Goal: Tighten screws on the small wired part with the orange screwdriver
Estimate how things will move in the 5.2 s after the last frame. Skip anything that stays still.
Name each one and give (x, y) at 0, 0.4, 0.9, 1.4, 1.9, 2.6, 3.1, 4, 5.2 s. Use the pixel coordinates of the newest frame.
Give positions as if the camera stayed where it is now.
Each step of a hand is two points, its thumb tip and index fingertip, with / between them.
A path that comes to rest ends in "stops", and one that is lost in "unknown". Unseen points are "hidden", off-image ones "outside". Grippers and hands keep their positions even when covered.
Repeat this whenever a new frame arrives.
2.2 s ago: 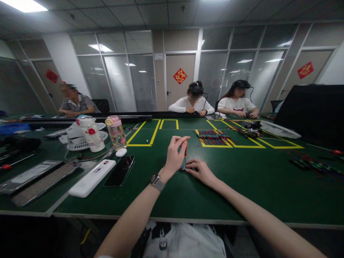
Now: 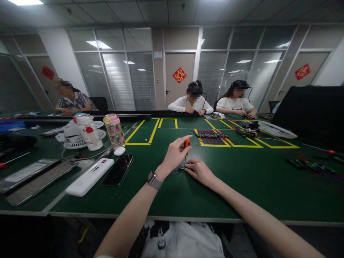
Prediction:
left hand: (190, 148)/(192, 137) (188, 144)/(190, 136) (189, 144)/(191, 137) (186, 143)/(193, 135) (189, 144)/(194, 140) (186, 141)/(191, 137) (185, 141)/(190, 137) (190, 145)/(190, 138) (187, 141)/(189, 136)

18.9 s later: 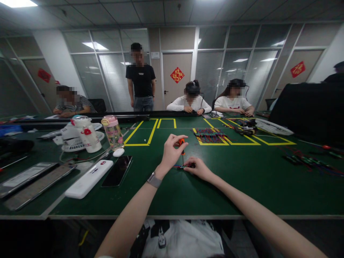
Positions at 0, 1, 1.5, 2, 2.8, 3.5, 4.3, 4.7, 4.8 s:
left hand: (187, 144)/(188, 138) (182, 139)/(187, 134) stops

